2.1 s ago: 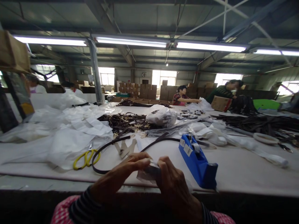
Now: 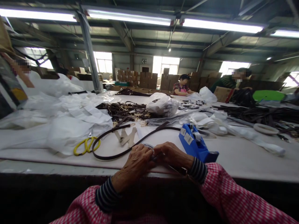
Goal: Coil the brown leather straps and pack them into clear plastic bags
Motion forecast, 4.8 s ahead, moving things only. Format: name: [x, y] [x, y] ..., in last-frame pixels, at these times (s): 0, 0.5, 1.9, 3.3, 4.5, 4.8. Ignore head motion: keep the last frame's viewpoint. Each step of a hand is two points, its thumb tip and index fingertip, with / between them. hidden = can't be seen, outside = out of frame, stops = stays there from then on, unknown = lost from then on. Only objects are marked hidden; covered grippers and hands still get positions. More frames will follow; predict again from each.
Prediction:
brown leather strap in clear plastic sleeve: [149, 151] [151, 151] [146, 137] [154, 145] [160, 154] [158, 150]
left hand: [154, 163]/[153, 159] [154, 164]/[155, 157] [148, 137]/[145, 141] [156, 139]/[152, 144] [159, 160]/[161, 160] [156, 160]/[159, 157]
right hand: [160, 159]/[157, 160] [164, 160]/[160, 154] [160, 106]/[161, 113] [154, 144]/[151, 152] [162, 163]/[159, 165] [163, 160]/[161, 165]

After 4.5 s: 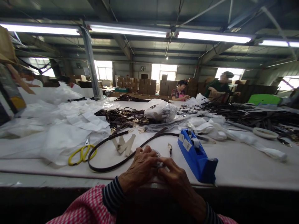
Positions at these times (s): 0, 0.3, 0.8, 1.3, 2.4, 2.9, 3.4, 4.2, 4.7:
brown leather strap in clear plastic sleeve: [158, 162] [156, 158] [156, 159] [153, 157] [148, 158] [147, 161] [147, 152] [147, 149] [155, 156]
piece of clear tape: hidden hidden hidden hidden hidden hidden hidden [216, 170] [191, 170]
left hand: [156, 168]/[159, 169] [153, 168]/[157, 166] [157, 159]/[159, 164] [154, 172]/[155, 164] [151, 162]/[147, 163] [148, 153]/[145, 160] [149, 154]/[144, 156] [148, 151]/[144, 154] [156, 158]/[153, 162]
right hand: [160, 172]/[156, 175] [161, 169]/[159, 174] [157, 167]/[160, 164] [157, 167]/[155, 170] [158, 158]/[155, 163] [162, 164]/[149, 149] [213, 149]/[215, 156] [216, 168]/[218, 176] [192, 175]/[196, 185]

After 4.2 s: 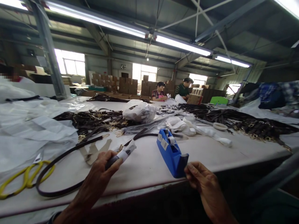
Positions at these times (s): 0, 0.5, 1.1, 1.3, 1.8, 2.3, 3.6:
brown leather strap in clear plastic sleeve: [121, 155] [130, 162] [125, 167] [129, 168] [128, 170] [127, 166] hidden
piece of clear tape: [186, 164] [165, 169] [130, 166] hidden hidden hidden hidden
left hand: [122, 158]/[118, 161] [131, 164]/[128, 169] [126, 170]/[124, 170] [128, 166]/[125, 179] [128, 182]/[124, 179] [109, 188]/[113, 164] [74, 165]/[77, 160]
right hand: [186, 163]/[188, 169] [165, 175]/[169, 183] [131, 165]/[137, 176] [132, 164]/[132, 170] [134, 178]/[128, 171] [141, 155]/[135, 157] unknown

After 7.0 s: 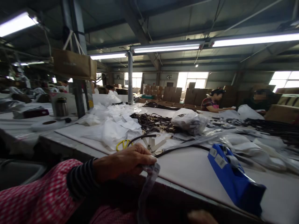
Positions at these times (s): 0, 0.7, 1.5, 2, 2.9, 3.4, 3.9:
brown leather strap in clear plastic sleeve: [149, 184] [178, 168] [173, 181] [162, 166] [171, 193] [146, 184] [159, 192]
left hand: [163, 161]/[149, 172] [177, 168]/[174, 181] [169, 183]/[169, 194] [163, 165]/[169, 171] [158, 194]/[153, 194] [111, 154]/[103, 160] [159, 204]/[145, 211]

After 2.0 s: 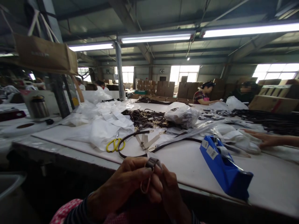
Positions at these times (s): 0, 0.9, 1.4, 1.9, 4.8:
brown leather strap in clear plastic sleeve: [152, 167] [163, 192] [136, 186] [149, 195] [167, 155]
left hand: [153, 166]/[160, 172] [150, 195]/[145, 195] [95, 158]/[86, 165] [148, 212]/[133, 221] [168, 147]/[169, 151]

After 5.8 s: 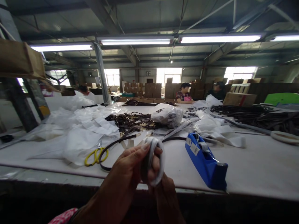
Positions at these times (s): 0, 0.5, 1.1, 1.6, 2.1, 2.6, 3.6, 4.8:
brown leather strap in clear plastic sleeve: [154, 162] [151, 176] [140, 188] [133, 192] [150, 158] [150, 158] [149, 162] [154, 159]
left hand: [150, 143]/[159, 153] [155, 185]/[152, 180] [137, 193]/[130, 207] [135, 172]/[138, 195] [143, 139]/[141, 165] [143, 140]/[151, 159] [151, 158]/[151, 164] [156, 171]/[160, 166]

